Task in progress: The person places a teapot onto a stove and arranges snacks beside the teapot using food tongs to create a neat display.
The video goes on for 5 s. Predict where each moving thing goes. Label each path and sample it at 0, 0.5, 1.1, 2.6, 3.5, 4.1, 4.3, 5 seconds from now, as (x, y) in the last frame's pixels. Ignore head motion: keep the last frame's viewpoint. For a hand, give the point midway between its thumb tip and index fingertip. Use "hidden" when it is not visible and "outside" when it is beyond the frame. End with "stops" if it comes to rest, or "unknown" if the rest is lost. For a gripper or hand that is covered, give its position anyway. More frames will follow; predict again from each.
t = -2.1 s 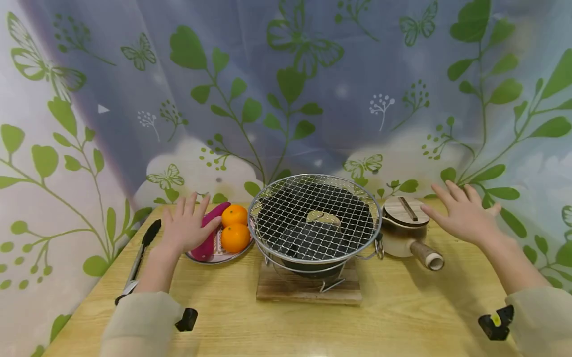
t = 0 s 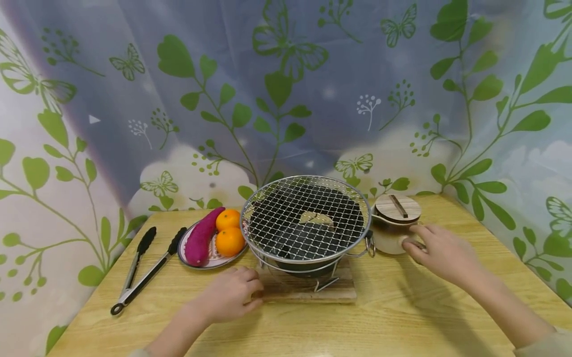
left hand: (263, 289) (267, 293) (270, 294) (271, 299) stops
right hand: (399, 233) (401, 232) (400, 239) (403, 247) (405, 239) (407, 247) stops

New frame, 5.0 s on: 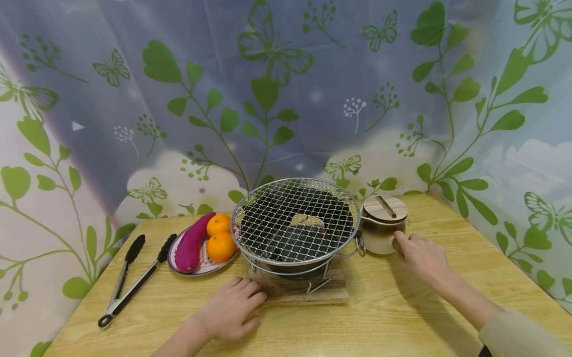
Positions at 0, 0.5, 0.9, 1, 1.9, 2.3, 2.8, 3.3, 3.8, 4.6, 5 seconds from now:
ceramic teapot with wooden lid: (383, 225) (384, 225) (384, 225) (384, 224) (388, 222) (391, 211) (399, 183) (398, 164) (371, 160) (331, 168) (321, 171)
right hand: (394, 242) (392, 242) (394, 244) (395, 245) (404, 240) (408, 228) (417, 203) (418, 184) (396, 179) (358, 180) (349, 183)

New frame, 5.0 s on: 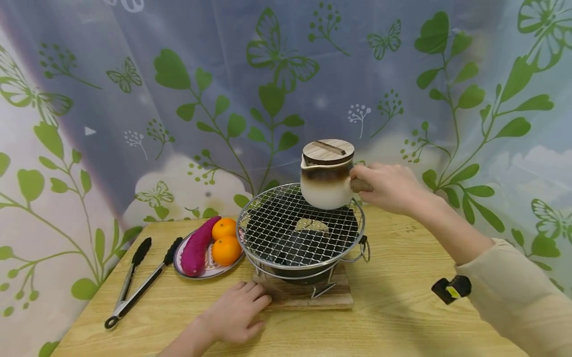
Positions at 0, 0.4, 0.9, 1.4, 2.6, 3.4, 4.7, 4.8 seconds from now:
ceramic teapot with wooden lid: (326, 176) (325, 177) (320, 178) (320, 178) (315, 176) stops
right hand: (353, 188) (351, 188) (346, 189) (347, 190) (341, 186) stops

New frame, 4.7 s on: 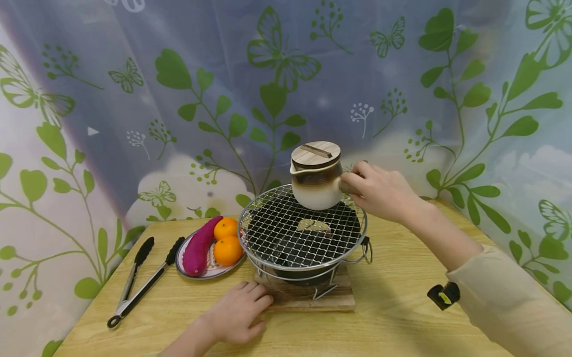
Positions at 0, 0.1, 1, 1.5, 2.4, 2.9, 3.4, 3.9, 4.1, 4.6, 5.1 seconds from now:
right hand: (344, 186) (345, 186) (346, 191) (342, 192) (342, 190) (342, 192) (353, 192) (376, 244) (367, 284) (338, 300) (333, 303)

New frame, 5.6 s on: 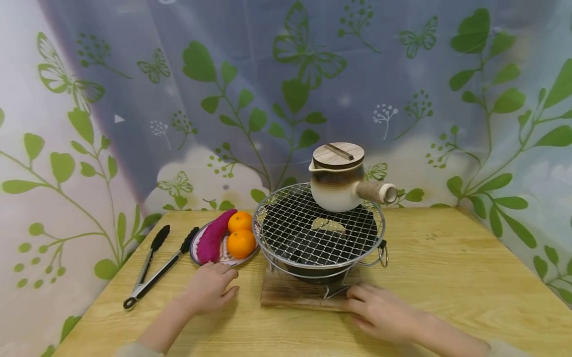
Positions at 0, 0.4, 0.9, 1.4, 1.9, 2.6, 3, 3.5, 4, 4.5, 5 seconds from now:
black and steel food tongs: (158, 267) (158, 267) (158, 267) (162, 263) (160, 262) (163, 261) (163, 261) (155, 262) (152, 259) (158, 244) (170, 239)
left hand: (239, 278) (205, 260) (173, 254) (169, 268) (168, 272) (174, 261) (174, 261) (168, 266) (162, 260) (165, 247) (179, 239)

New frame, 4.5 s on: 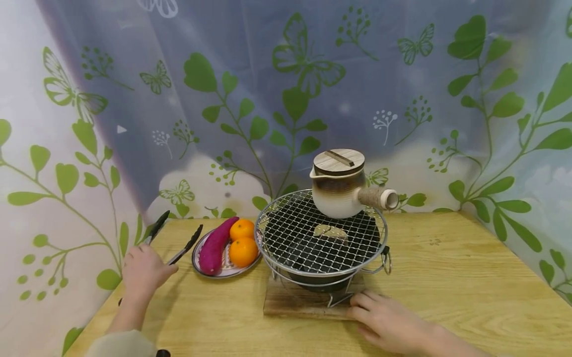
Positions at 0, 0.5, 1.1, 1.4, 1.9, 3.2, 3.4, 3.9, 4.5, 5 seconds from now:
black and steel food tongs: (160, 253) (172, 248) (180, 249) (181, 255) (189, 261) (191, 265) (186, 261) (170, 251) (177, 236) (186, 229)
purple sweet potato: (214, 245) (214, 245) (214, 245) (214, 245) (214, 245) (212, 237) (207, 233) (194, 219) (210, 199) (224, 190)
left hand: (167, 255) (181, 248) (189, 252) (195, 260) (205, 264) (205, 265) (200, 265) (183, 258) (192, 243) (200, 234)

